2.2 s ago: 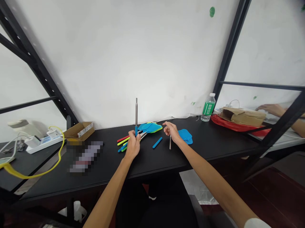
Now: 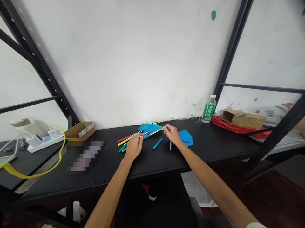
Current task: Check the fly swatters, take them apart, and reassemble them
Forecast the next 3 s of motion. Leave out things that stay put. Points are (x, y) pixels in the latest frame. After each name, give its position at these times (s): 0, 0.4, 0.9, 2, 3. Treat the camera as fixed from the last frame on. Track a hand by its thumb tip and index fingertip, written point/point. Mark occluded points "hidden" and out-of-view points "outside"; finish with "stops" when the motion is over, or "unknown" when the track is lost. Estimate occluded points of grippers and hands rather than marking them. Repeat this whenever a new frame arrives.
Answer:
left hand: (142, 137)/(144, 136) (146, 139)/(146, 139) stops
right hand: (164, 127)/(165, 133) (162, 128)/(167, 136) (161, 129)/(167, 137) (160, 130)/(162, 135) (172, 132)/(176, 127)

